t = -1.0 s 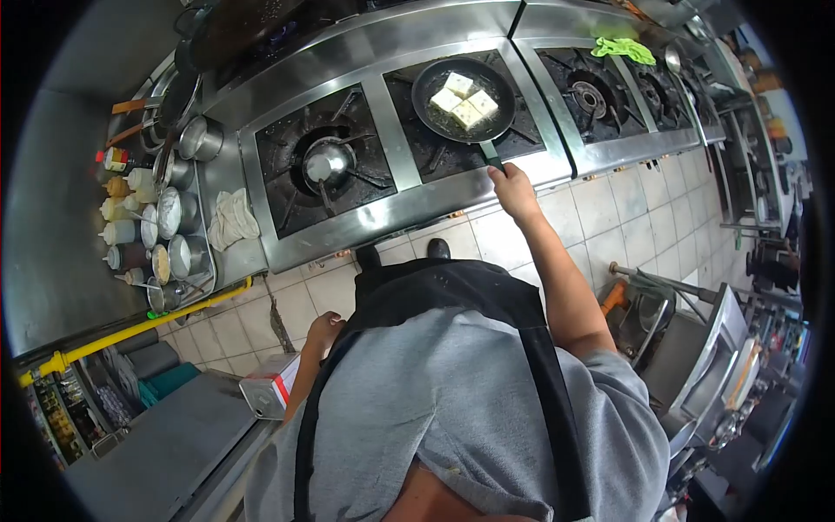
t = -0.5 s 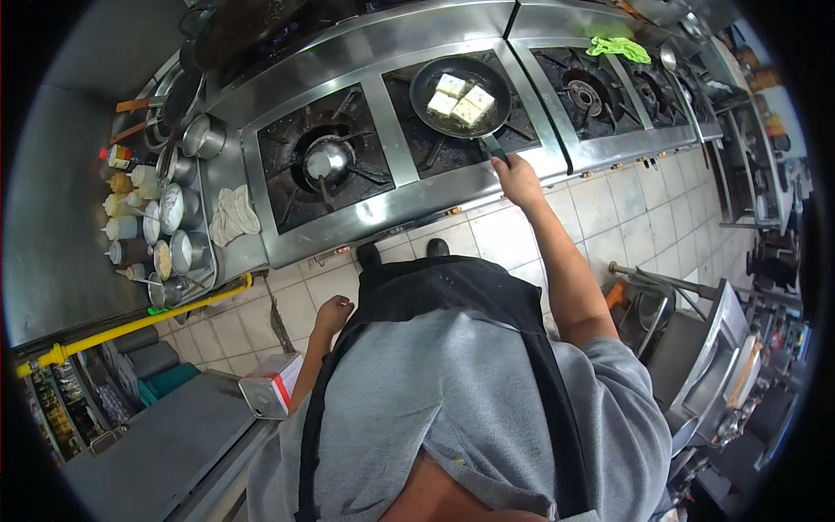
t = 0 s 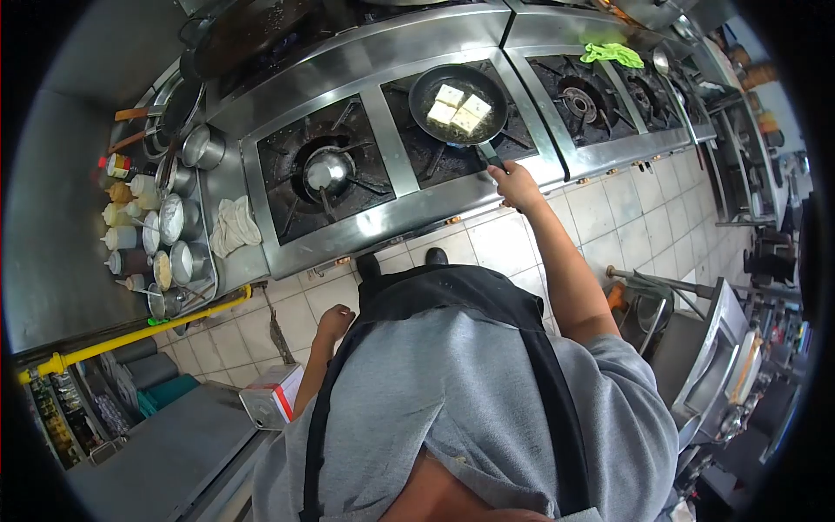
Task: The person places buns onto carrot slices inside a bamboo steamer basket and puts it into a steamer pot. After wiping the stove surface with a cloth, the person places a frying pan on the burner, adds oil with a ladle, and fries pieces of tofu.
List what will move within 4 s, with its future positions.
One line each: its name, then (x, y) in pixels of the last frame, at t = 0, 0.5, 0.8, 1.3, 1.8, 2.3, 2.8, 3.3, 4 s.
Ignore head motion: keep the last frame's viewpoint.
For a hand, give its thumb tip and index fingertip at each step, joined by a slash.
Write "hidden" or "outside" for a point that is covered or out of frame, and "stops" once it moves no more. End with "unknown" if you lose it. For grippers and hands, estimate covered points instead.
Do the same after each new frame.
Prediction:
wooden chopsticks: hidden hidden (182, 300) (181, 297) (188, 306) (195, 314) (263, 279) (361, 195) (504, 130)
left hand: (352, 314)/(347, 312) (327, 297)/(327, 304) (228, 296)/(232, 301) (198, 291)/(198, 297) (198, 287)/(198, 297) (192, 312)/(198, 320) (279, 282)/(275, 279) (391, 212)/(396, 208) (358, 279)/(357, 281)
right hand: (490, 168)/(498, 171) (491, 169)/(496, 176) (487, 170)/(495, 177) (489, 173)/(496, 179) (491, 174)/(498, 181) (491, 177)/(498, 183) (491, 178)/(497, 186) (432, 212)/(426, 201) (534, 146)/(528, 141)

